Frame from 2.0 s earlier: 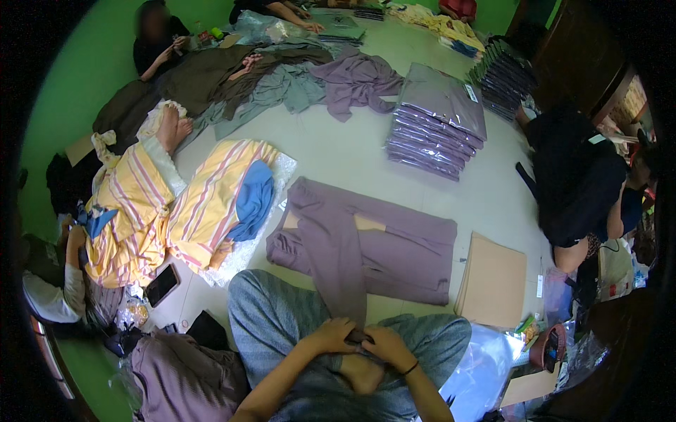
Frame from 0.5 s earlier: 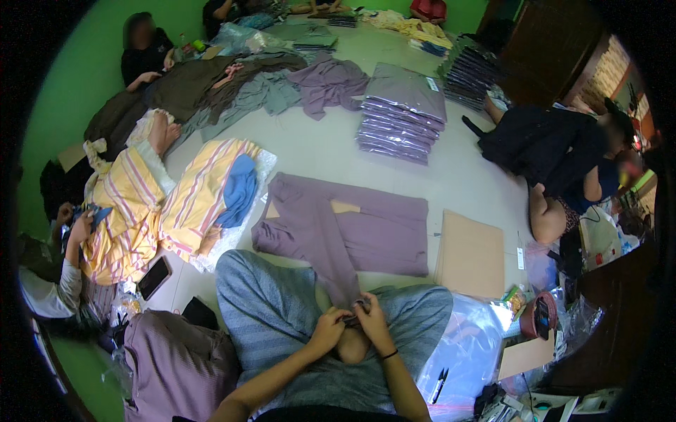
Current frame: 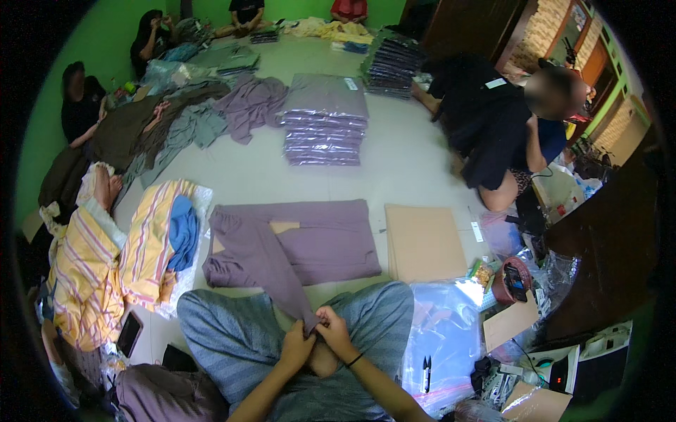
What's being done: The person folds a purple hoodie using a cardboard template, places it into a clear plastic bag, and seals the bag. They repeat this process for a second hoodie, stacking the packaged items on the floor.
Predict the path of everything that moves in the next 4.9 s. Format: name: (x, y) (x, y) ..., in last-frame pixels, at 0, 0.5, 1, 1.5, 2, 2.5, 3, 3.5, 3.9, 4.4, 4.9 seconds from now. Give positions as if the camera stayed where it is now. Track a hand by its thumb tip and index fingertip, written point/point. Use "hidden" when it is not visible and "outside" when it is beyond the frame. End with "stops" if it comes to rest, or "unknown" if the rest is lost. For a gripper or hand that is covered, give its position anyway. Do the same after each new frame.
purple buttoned garment: (289, 247) (294, 246) (295, 249) (294, 250) (297, 248) (280, 244) (284, 256) (282, 252) (281, 259) (283, 254) (291, 253)
left hand: (313, 335)/(305, 330) (274, 332)/(275, 327) (291, 349)/(297, 334) (297, 358)/(301, 344) (272, 317)/(274, 312) (249, 253)/(256, 252) (239, 222)/(235, 222) (238, 215)/(229, 211) (250, 256)/(242, 254) (247, 276)/(236, 272) (279, 273)/(267, 250)
right hand: (315, 324)/(317, 314) (313, 327)/(309, 315) (320, 338)/(313, 331) (322, 340)/(316, 334) (299, 312)/(300, 304) (272, 257)/(267, 256) (264, 214)/(268, 211) (247, 223)/(245, 209) (249, 223)/(252, 216) (277, 264)/(279, 248) (340, 256)/(343, 233)

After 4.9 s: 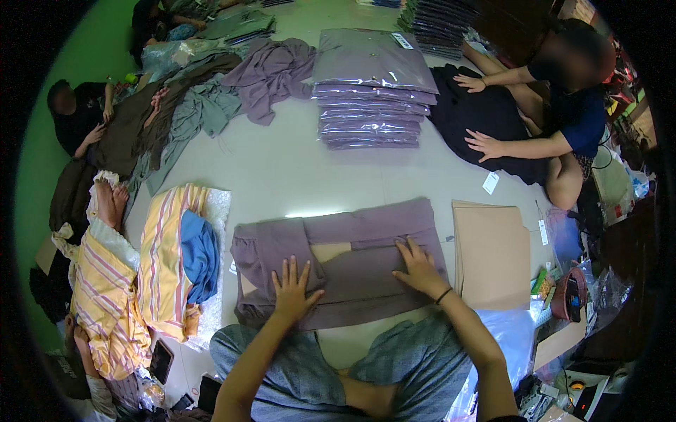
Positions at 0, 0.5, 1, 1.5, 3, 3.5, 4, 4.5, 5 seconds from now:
purple buttoned garment: (336, 267) (335, 264) (299, 262) (286, 261) (334, 263) (334, 262) (333, 263) (333, 264) (360, 263)
left hand: (322, 291)/(306, 262) (412, 321)/(419, 308) (326, 310)/(321, 298) (264, 286)/(256, 267) (311, 252)/(310, 242) (325, 275)/(330, 263) (283, 261)/(274, 256) (296, 271)/(288, 258) (385, 295)/(378, 282)
right hand: (396, 269)/(401, 240) (415, 220)/(430, 212) (325, 193)/(337, 181) (309, 308)/(295, 297) (433, 281)/(433, 279) (443, 413)/(439, 409) (382, 297)/(388, 291) (371, 289)/(373, 287) (379, 277)/(367, 278)

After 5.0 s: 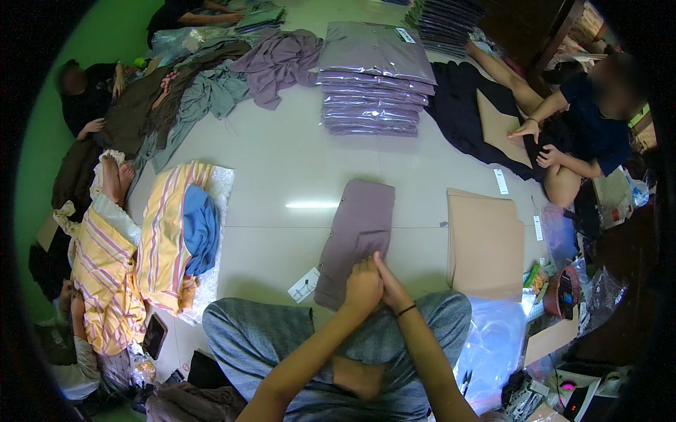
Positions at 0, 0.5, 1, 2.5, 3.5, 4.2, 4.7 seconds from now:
purple buttoned garment: (355, 243) (356, 248) (348, 254) (343, 260) (344, 256) (392, 246) (448, 315)
left hand: (378, 275)/(372, 261) (340, 253)/(327, 246) (336, 193)/(330, 183) (314, 193)/(317, 196) (338, 223)/(338, 230) (304, 282)/(325, 296) (370, 338)/(385, 327)
right hand: (373, 257)/(361, 259) (360, 264)/(361, 255) (355, 271)/(360, 256) (351, 280)/(357, 254) (352, 271)/(352, 259) (409, 266)/(394, 261) (455, 354)/(450, 322)

